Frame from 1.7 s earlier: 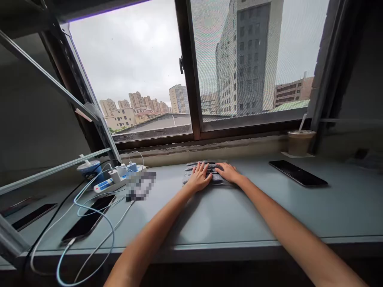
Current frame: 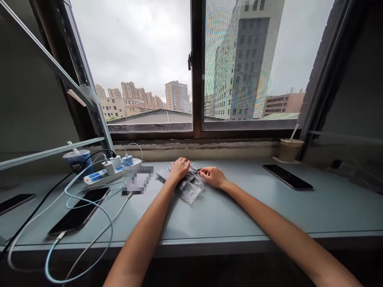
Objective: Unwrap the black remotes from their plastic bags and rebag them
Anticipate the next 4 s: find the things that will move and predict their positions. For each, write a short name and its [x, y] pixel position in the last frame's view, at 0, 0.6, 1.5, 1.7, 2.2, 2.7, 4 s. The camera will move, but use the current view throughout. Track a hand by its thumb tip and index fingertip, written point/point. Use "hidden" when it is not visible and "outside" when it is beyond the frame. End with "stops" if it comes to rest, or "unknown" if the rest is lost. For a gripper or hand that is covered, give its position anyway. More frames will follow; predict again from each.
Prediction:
black remote control: [196, 170] [194, 168] [200, 168] [200, 169] [203, 162] [212, 167] [191, 170]
clear plastic bag: [196, 171] [195, 169] [202, 168] [201, 169] [204, 162] [215, 164] [197, 167]
black remote in plastic bag: [183, 180] [181, 180] [174, 174] [172, 174] [167, 175] stops
black remote in plastic bag: [171, 183] [170, 181] [163, 175] [158, 177] stops
left hand: [189, 162]/[189, 162] [190, 170]/[187, 164] [188, 175]/[186, 169] [182, 172]/[183, 170] [197, 168]/[197, 156] [207, 179]/[210, 163] [194, 176]/[193, 166]
right hand: [200, 173]/[199, 175] [205, 176]/[201, 171] [207, 168]/[209, 166] [202, 175]/[204, 166] [209, 160]/[212, 158] [219, 159]/[213, 157] [214, 162]/[214, 161]

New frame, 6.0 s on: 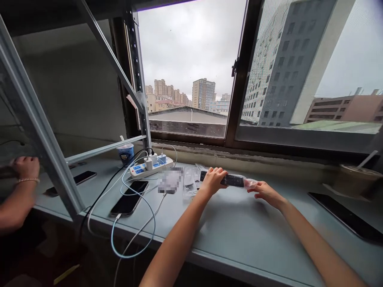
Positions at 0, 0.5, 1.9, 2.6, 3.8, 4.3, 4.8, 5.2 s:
black remote control: [224, 179] [233, 180] [222, 182] [228, 178] [232, 179] [260, 178] [267, 181] [263, 181]
clear plastic bag: [230, 180] [237, 167] [229, 176] [234, 173] [231, 174] [235, 171] [254, 188] [253, 195]
left hand: [227, 186]/[227, 176] [237, 187]/[235, 178] [224, 189]/[225, 181] [220, 184]/[221, 176] [222, 186]/[221, 178] [223, 183]/[221, 177] [247, 200]/[244, 195] [244, 201]/[236, 202]
right hand: [247, 185]/[243, 185] [252, 176]/[246, 179] [239, 184]/[238, 186] [250, 178]/[247, 179] [249, 177]/[249, 179] [279, 173]/[277, 176] [284, 177]/[287, 179] [266, 187]/[273, 183]

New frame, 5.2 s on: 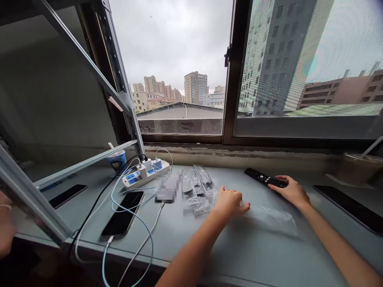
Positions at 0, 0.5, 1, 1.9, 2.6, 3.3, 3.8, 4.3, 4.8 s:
clear plastic bag: [267, 218] [245, 219] stops
black remote control: [204, 178] [204, 178] [204, 178] [204, 178] [204, 178] [204, 178] [204, 178] [208, 181] [215, 184]
clear plastic bag: [205, 181] [205, 181] [205, 181] [205, 181] [205, 181] [205, 181] [204, 180] [210, 184] [219, 189]
left hand: [250, 205]/[241, 206] [247, 202]/[239, 206] [246, 205]/[243, 207] [239, 198]/[234, 201] [240, 199]/[234, 202] [232, 194]/[227, 196] [224, 197]/[217, 189] [216, 188]/[220, 183] [224, 181]/[222, 178]
right hand: [269, 184]/[276, 180] [267, 182]/[269, 179] [242, 194]/[241, 198] [242, 194]/[243, 200] [241, 196]/[243, 201] [241, 195]/[243, 200] [239, 201]/[242, 200] [236, 207]/[237, 204] [242, 211]/[240, 214]

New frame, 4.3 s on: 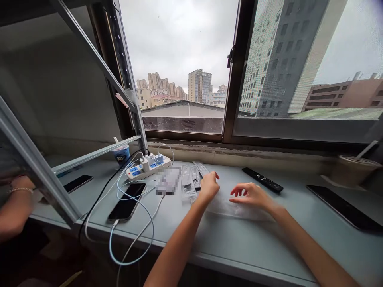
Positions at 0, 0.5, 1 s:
clear plastic bag: [205, 175] [206, 174] [214, 175]
left hand: [214, 183]/[218, 179] [221, 177]/[219, 173] [229, 180]/[227, 177]
right hand: [230, 200]/[232, 198] [236, 204]/[234, 207] [230, 187]/[226, 187]

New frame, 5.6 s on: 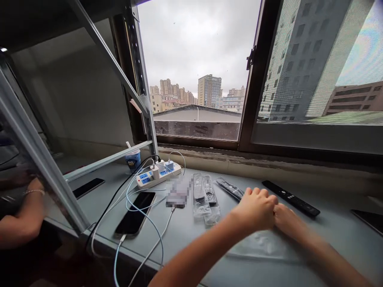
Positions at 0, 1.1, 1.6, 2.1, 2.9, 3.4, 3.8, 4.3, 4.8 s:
black remote control: [233, 192] [233, 190] [234, 191] [241, 192] [238, 188] [238, 188] [248, 194] [246, 195] [252, 188]
clear plastic bag: [236, 195] [239, 194] [241, 195] [251, 194] [250, 191] [246, 190] [256, 195] [254, 196] [256, 189]
left hand: [276, 216]/[276, 208] [250, 206]/[250, 209] [249, 205]/[252, 206] [252, 204]/[253, 189] [241, 189]/[250, 183] [240, 186]/[242, 185] [234, 194]/[234, 186] [233, 194]/[233, 190] [235, 193]/[230, 185]

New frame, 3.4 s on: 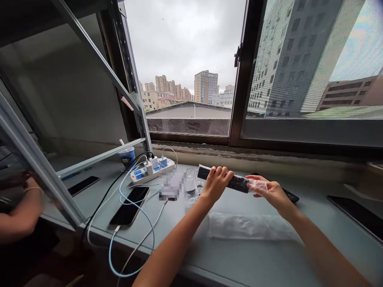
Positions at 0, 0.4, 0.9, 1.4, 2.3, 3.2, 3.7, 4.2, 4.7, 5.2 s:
clear plastic bag: [252, 227] [252, 227] [252, 227] [252, 227] [252, 227] [252, 227] [252, 227] [252, 227] [244, 207] [237, 205]
black remote control: [224, 179] [234, 185] [232, 186] [237, 179] [269, 180] [268, 185] [268, 187] [273, 187] stops
clear plastic bag: [232, 181] [241, 185] [240, 186] [242, 179] [260, 208] [259, 206] [238, 201] [251, 209] [249, 204] [242, 205]
left hand: [227, 178]/[229, 177] [222, 186]/[223, 179] [221, 186]/[222, 182] [223, 184]/[219, 178] [254, 216]/[238, 201] [237, 202]/[243, 201] [232, 187]/[237, 188] [235, 199]/[241, 189] [229, 203]/[214, 186] [205, 188]/[209, 185]
right hand: [248, 185]/[244, 181] [259, 184]/[254, 182] [256, 185]/[251, 187] [267, 177]/[262, 178] [280, 176]/[284, 173] [267, 195]/[275, 193] [271, 179]/[264, 185] [245, 188]/[240, 180] [242, 195]/[245, 181] [243, 197]/[239, 189]

